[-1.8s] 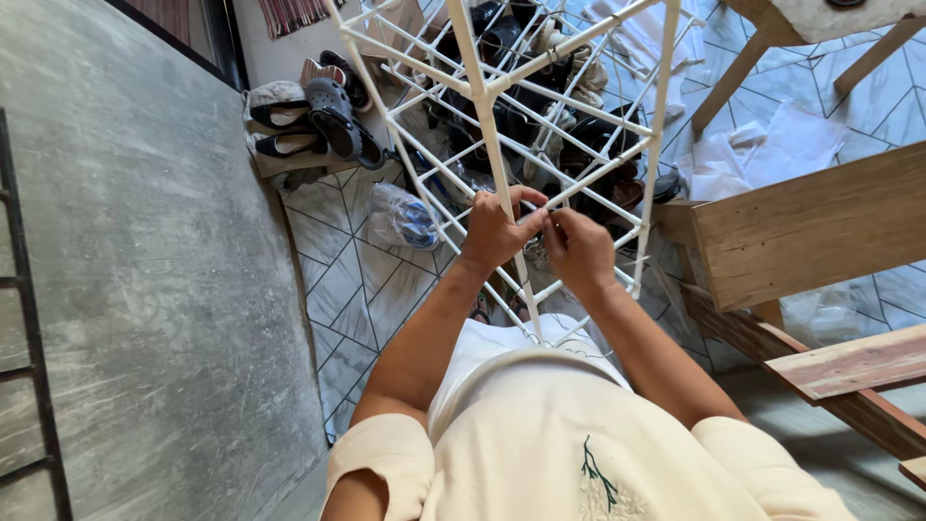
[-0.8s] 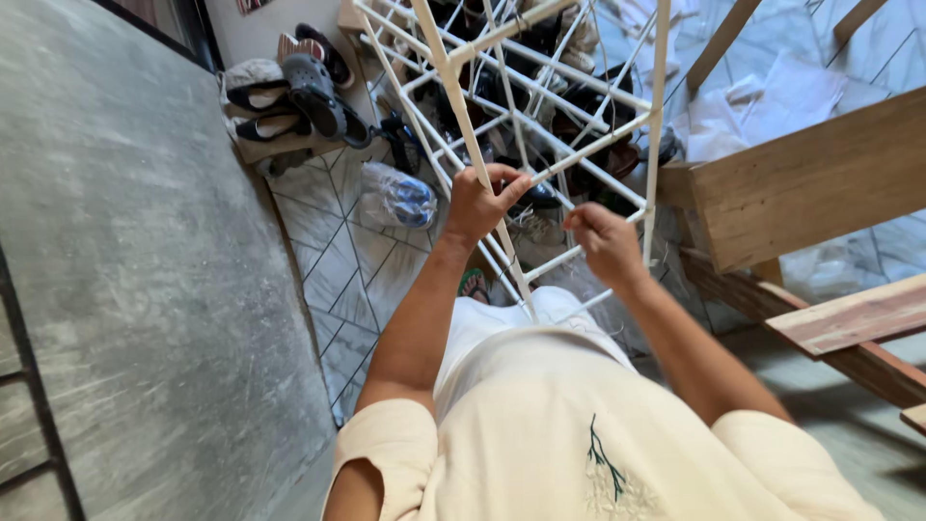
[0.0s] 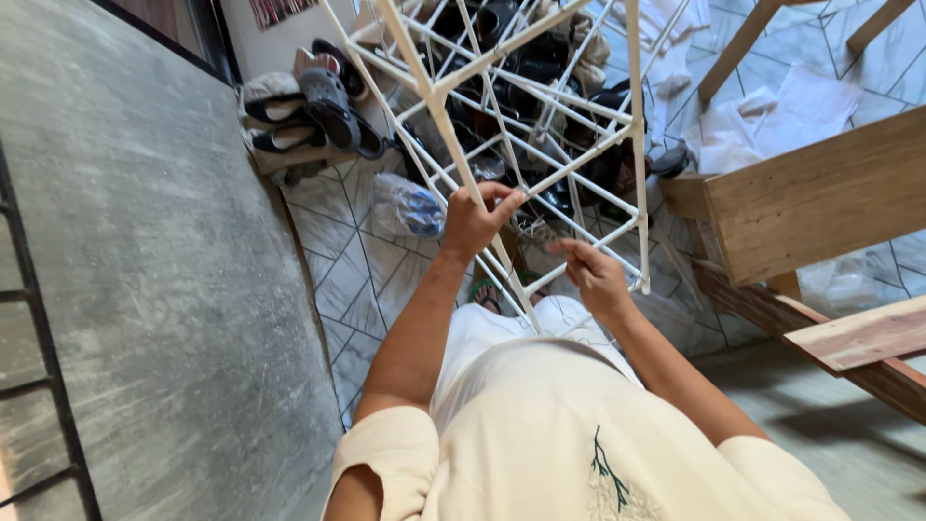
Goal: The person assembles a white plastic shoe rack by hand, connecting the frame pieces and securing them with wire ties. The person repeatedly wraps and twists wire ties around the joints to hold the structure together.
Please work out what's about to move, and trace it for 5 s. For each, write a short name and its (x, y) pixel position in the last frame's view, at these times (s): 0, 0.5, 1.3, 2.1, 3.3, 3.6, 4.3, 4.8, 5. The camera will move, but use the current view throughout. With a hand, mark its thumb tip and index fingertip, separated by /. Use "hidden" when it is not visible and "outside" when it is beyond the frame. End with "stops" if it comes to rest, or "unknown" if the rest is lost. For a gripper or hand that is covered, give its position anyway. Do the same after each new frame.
white plastic shoe rack frame: (499, 116) (493, 118) (501, 137) (518, 138) (463, 160) (458, 181) (465, 177) (466, 173) (459, 171)
thin white wire tie: (547, 239) (555, 260) (556, 314) (555, 289) (574, 260) (576, 262) (603, 167) (546, 262) (548, 242)
left hand: (521, 193)/(515, 192) (507, 191)/(501, 191) (497, 194)/(495, 190) (548, 247)/(529, 245) (496, 193)/(504, 210) (494, 203)/(503, 218) (510, 190)/(519, 203) (508, 182)/(519, 194) (500, 180)/(511, 192)
right hand: (567, 256)/(554, 252) (567, 267)/(552, 259) (548, 259)/(550, 258) (543, 251)/(545, 252) (563, 253)/(574, 236) (583, 269)/(583, 271) (579, 176)/(585, 169) (536, 253)/(536, 249) (568, 238)/(563, 239)

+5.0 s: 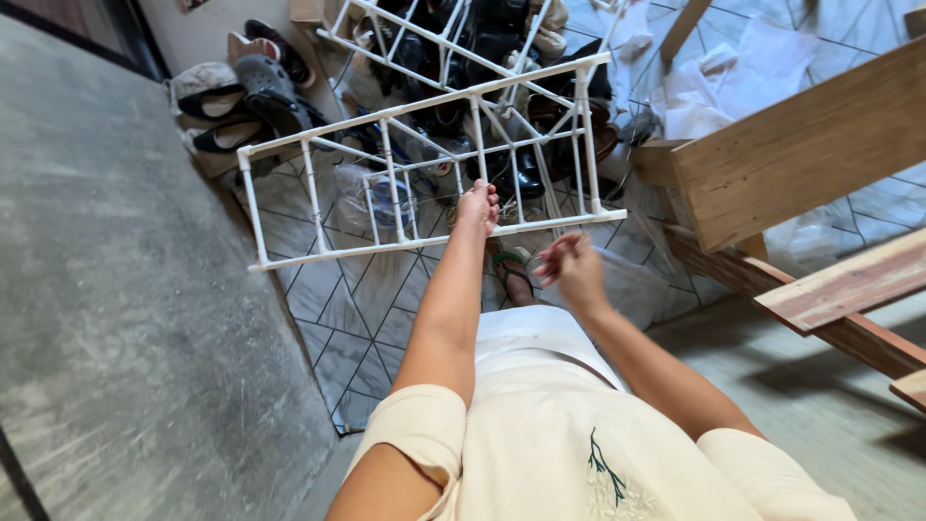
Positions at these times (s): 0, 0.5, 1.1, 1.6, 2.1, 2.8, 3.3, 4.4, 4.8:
white plastic shoe rack frame: (437, 171) (450, 178) (467, 192) (468, 192) (464, 200) (456, 219) (454, 225) (479, 224) (468, 216)
thin white wire tie: (539, 244) (541, 190) (530, 217) (515, 208) (511, 215) (499, 233) (494, 225) (507, 233) (545, 178)
left hand: (481, 178)/(493, 189) (494, 186)/(506, 198) (517, 205)/(528, 217) (522, 210)/(532, 222) (527, 224)/(539, 237) (520, 238)/(532, 251) (511, 238)/(524, 242) (530, 252)/(538, 260) (519, 219)/(528, 224)
right hand: (562, 241)/(556, 243) (558, 180)/(553, 179) (551, 231)/(549, 233) (542, 215)/(544, 212) (535, 223)/(536, 217) (507, 226)/(499, 218) (499, 208)/(496, 187) (510, 287)/(513, 282) (569, 206)/(573, 160)

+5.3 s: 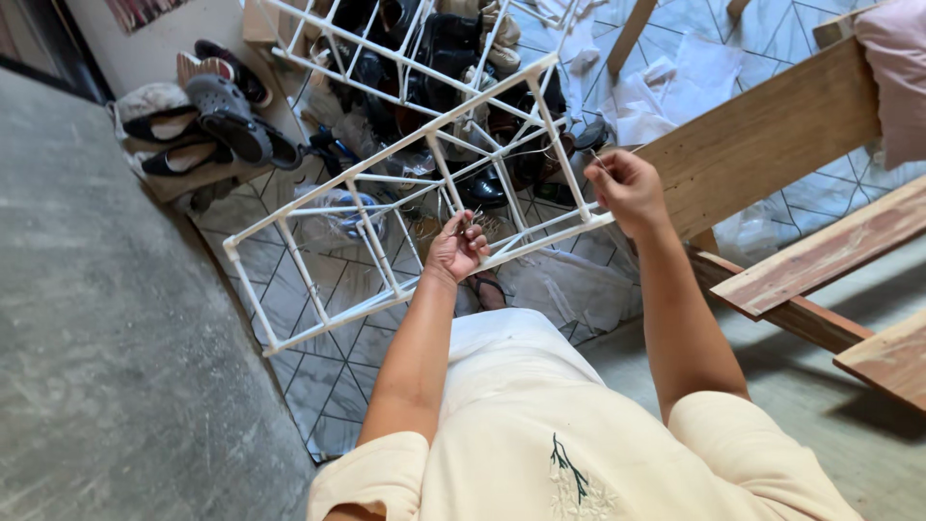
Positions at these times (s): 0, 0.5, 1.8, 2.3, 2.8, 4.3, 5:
white plastic shoe rack frame: (420, 210) (387, 236) (409, 202) (412, 200) (417, 198) (423, 202) (420, 213)
thin white wire tie: (535, 152) (509, 152) (504, 188) (473, 197) (476, 211) (471, 201) (481, 221)
left hand: (460, 211)/(467, 218) (446, 212)/(453, 220) (459, 208)/(465, 216) (475, 206)/(478, 215) (470, 201)/(477, 211) (486, 212)/(495, 223) (503, 221)/(508, 231)
right hand: (592, 170)/(591, 173) (562, 147)/(567, 163) (556, 176)/(556, 171) (555, 121)/(559, 127) (533, 166)/(534, 167) (525, 189)/(526, 179) (507, 157)/(472, 172)

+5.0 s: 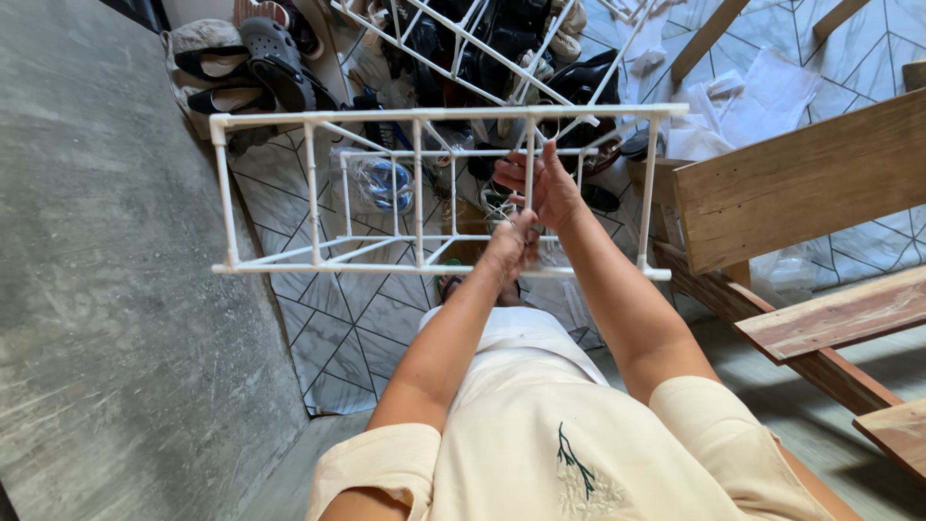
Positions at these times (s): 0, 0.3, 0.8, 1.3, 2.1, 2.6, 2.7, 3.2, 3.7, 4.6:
white plastic shoe rack frame: (449, 188) (454, 198) (466, 193) (468, 186) (443, 173) (395, 125) (395, 118) (437, 151) (457, 150) (402, 170)
thin white wire tie: (509, 207) (508, 208) (498, 206) (526, 220) (503, 211) (511, 216) (513, 207) (499, 218) (502, 214) (466, 209)
left hand: (531, 211)/(534, 221) (533, 217)/(537, 229) (526, 209)/(529, 224) (537, 211)/(539, 224) (507, 203)/(510, 215) (502, 189)/(506, 201) (507, 192)/(512, 204) (540, 212)/(541, 215) (542, 226)/(543, 216) (472, 198)/(478, 210)
right hand: (548, 146)/(509, 156) (537, 146)/(507, 162) (530, 149)/(499, 178) (530, 182)/(517, 166) (512, 248)/(540, 233) (554, 237)/(559, 235) (542, 229)/(538, 209) (464, 145)/(457, 127) (516, 178)/(514, 171) (621, 69)/(610, 71)

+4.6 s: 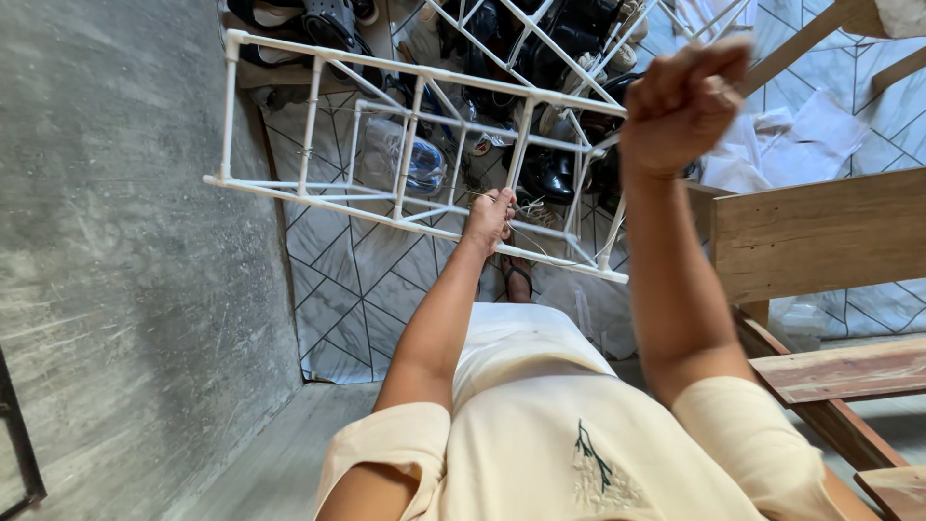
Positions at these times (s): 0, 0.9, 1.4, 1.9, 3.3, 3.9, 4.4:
white plastic shoe rack frame: (441, 152) (447, 143) (475, 144) (478, 132) (478, 142) (523, 134) (514, 127)
thin white wire tie: (499, 200) (524, 223) (558, 199) (547, 215) (560, 242) (550, 207) (560, 208)
left hand: (507, 189)/(511, 202) (514, 172)/(517, 185) (544, 193)/(545, 204) (544, 191)/(547, 206) (563, 223)/(565, 236) (558, 177)/(558, 194) (552, 184)/(553, 200)
right hand: (707, 77)/(694, 77) (570, 253)/(574, 253) (543, 197)/(544, 193) (544, 243)/(546, 237) (584, 225)/(583, 224) (584, 159)/(590, 158) (800, 175)/(791, 182)

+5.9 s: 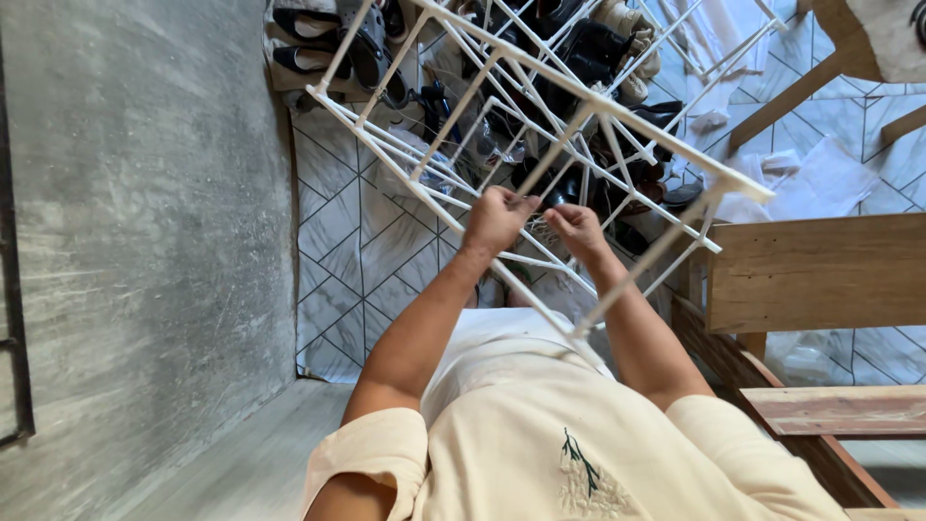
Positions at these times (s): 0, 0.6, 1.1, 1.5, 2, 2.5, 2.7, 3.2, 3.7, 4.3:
white plastic shoe rack frame: (514, 145) (489, 137) (448, 154) (436, 142) (463, 90) (409, 157) (409, 169) (425, 160) (430, 153) (428, 168)
thin white wire tie: (538, 214) (492, 194) (449, 204) (553, 252) (545, 251) hidden hidden hidden hidden hidden
left hand: (539, 202)/(514, 204) (469, 180)/(447, 181) (421, 205)/(404, 209) (346, 181)/(341, 193) (277, 186)/(293, 178) (367, 191)/(393, 205) (378, 184)/(404, 204) (321, 128)/(361, 156) (300, 89)/(339, 122) (319, 95)/(351, 127)
right hand: (546, 214)/(546, 223) (551, 206)/(556, 176) (487, 204)/(497, 207) (453, 238)/(454, 228) (428, 213)/(430, 210) (486, 199)/(485, 214) (469, 211)/(465, 226) (439, 255)/(433, 205) (461, 285)/(433, 200) (467, 267)/(447, 219)

